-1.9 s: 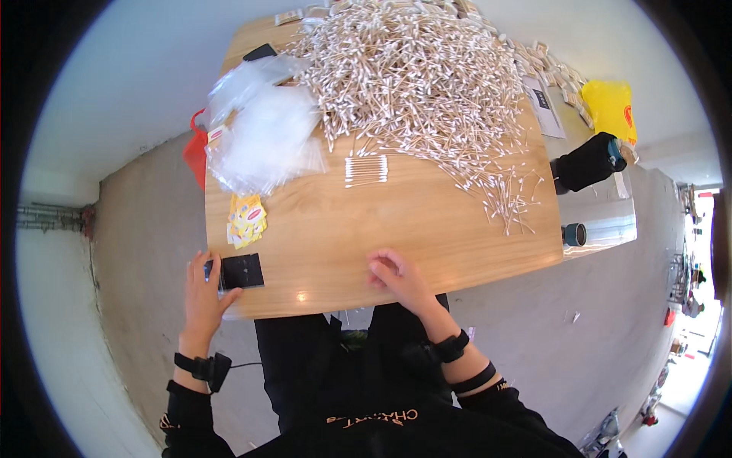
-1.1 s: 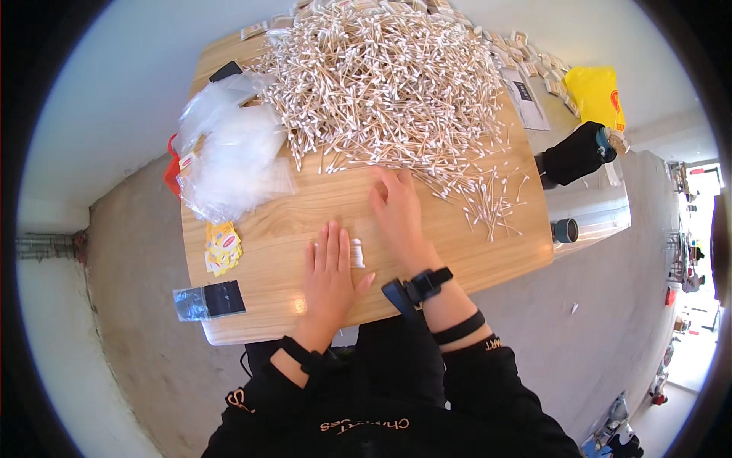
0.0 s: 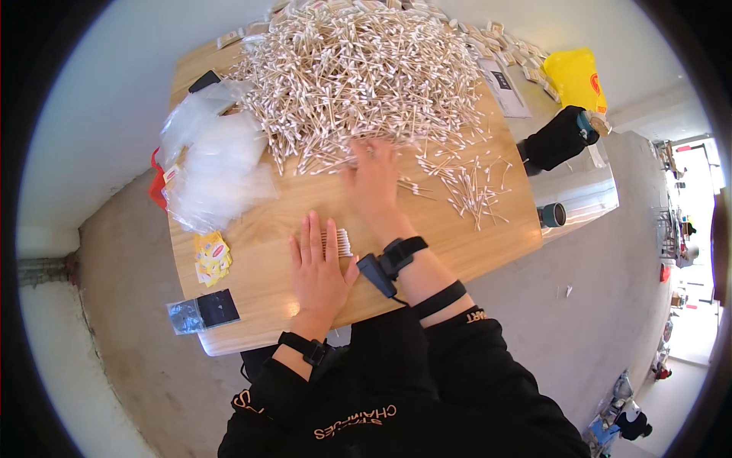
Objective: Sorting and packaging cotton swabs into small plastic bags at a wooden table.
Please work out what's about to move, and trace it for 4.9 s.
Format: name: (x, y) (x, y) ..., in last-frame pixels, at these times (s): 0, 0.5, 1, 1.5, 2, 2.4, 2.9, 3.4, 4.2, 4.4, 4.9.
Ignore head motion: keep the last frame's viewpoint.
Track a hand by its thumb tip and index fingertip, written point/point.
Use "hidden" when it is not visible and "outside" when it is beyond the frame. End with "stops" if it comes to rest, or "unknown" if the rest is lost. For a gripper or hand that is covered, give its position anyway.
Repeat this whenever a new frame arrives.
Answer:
row of aligned cotton swabs: (332, 243) (342, 244) (339, 277) (333, 280) (332, 279) (334, 275) (339, 280) (351, 271) (351, 276) stops
single cotton swab: hidden hidden hidden hidden hidden (351, 230) (357, 230) (430, 222) (440, 217) (440, 217) hidden
left hand: (352, 258)/(329, 221) (361, 247)/(335, 195) (356, 294)/(322, 237) (343, 302)/(302, 250) (333, 296)/(301, 245) (346, 293)/(307, 239) (365, 308)/(321, 250) (382, 296)/(348, 240) unknown
right hand: (349, 166)/(351, 143) (387, 211)/(389, 192) (354, 221)/(349, 200) (360, 249)/(359, 239) (361, 233)/(361, 221) (367, 232)/(369, 228) (375, 233)/(377, 228) (447, 216)/(455, 210) (386, 237)/(388, 224) (446, 210)/(452, 203) (429, 242)/(430, 237)

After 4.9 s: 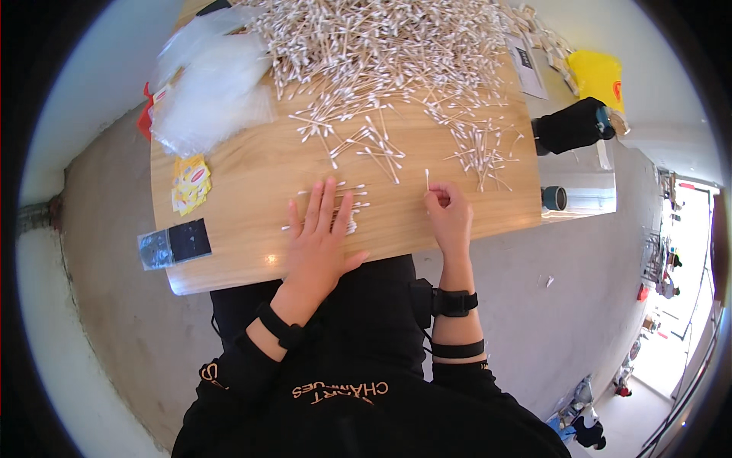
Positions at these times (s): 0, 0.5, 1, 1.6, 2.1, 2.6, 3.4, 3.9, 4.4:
row of aligned cotton swabs: (334, 223) (330, 226) (331, 225) (333, 224) (337, 219) (337, 223) (338, 205) (328, 212) (336, 215)
single cotton swab: (428, 183) (328, 174) stops
single cotton swab: hidden hidden hidden (446, 153) (427, 153) hidden hidden hidden hidden
right hand: (427, 195)/(428, 190) (352, 174)/(349, 167) (347, 184)/(349, 179) (449, 177)/(447, 167) (433, 182)/(428, 160) (444, 175)/(455, 165) (360, 222)/(360, 212) (346, 198)/(342, 187) (368, 212)/(368, 198)

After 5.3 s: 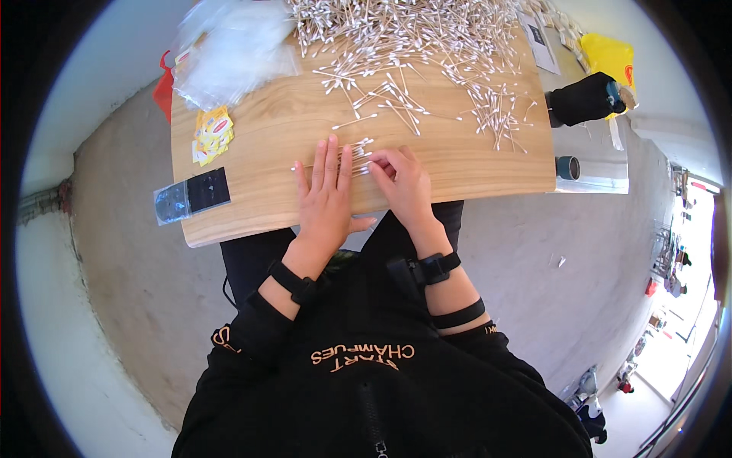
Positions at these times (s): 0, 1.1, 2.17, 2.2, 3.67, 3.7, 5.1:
row of aligned cotton swabs: (353, 159) (349, 165) (348, 157) (349, 156) (347, 172) (346, 173) hidden
left hand: (367, 220)/(346, 146) (355, 223)/(323, 148) (370, 216)/(338, 137) (370, 215)/(339, 136) (361, 220)/(336, 151) (361, 220)/(336, 151) unknown
right hand: (372, 168)/(374, 159) (377, 150)/(382, 136) (400, 131)/(381, 118) (400, 131)/(381, 118) (366, 141)/(372, 116) (365, 141)/(372, 116) (363, 130)/(367, 121)

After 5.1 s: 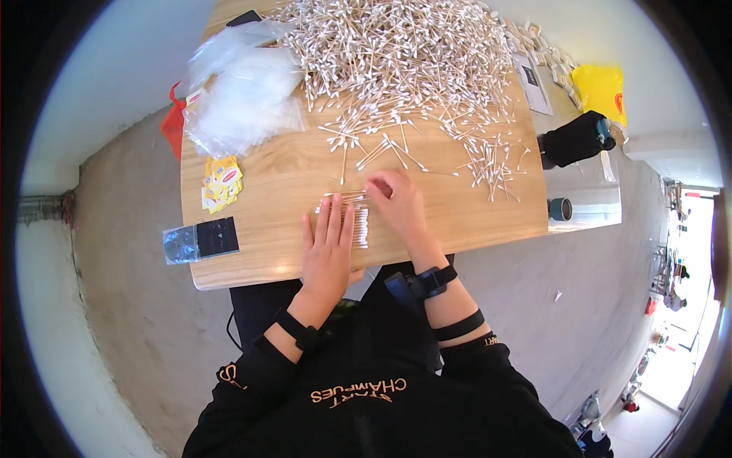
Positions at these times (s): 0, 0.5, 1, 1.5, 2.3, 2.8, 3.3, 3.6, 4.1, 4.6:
small bunch of cotton swabs: (395, 150) (395, 150) (395, 150) (395, 150) (380, 155) (354, 163) (332, 194) hidden hidden hidden
right hand: (365, 186)/(369, 177) (393, 134)/(397, 132) (459, 136)/(460, 127) (432, 174)/(433, 166) (387, 156)/(393, 146) (357, 165)/(371, 141) (361, 182)/(359, 165) (361, 166)/(355, 149) (386, 169)/(374, 164) (388, 185)/(391, 172)

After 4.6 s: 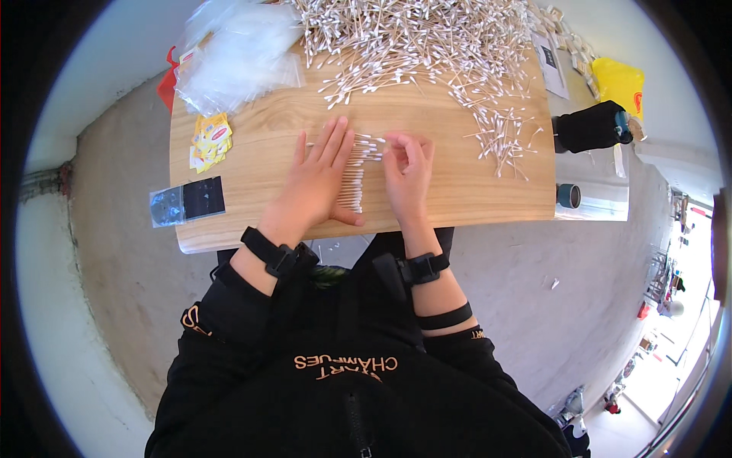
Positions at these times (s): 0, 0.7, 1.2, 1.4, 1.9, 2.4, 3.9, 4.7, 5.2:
left hand: (355, 225)/(347, 131) (354, 225)/(346, 135) (360, 217)/(343, 132) (359, 217)/(345, 131) (357, 221)/(344, 134) (351, 213)/(319, 137) (359, 227)/(331, 145) (355, 219)/(309, 136) (350, 232)/(316, 148)
right hand: (388, 148)/(393, 134) (388, 162)/(390, 156) (405, 145)/(406, 138) (385, 139)/(387, 133) (376, 140)/(383, 141) (382, 160)/(383, 153) (372, 154)/(375, 153) (398, 131)/(397, 120) (411, 134)/(392, 116)

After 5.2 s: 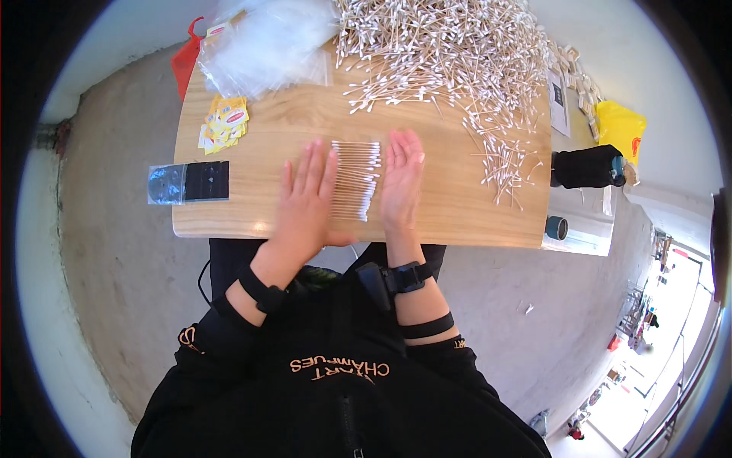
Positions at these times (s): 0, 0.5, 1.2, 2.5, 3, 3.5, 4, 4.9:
left hand: (349, 238)/(331, 151) (358, 224)/(331, 146) (369, 250)/(359, 167) (356, 219)/(328, 126) (365, 230)/(360, 135) (360, 237)/(345, 147) (354, 262)/(351, 172) (353, 242)/(340, 152)

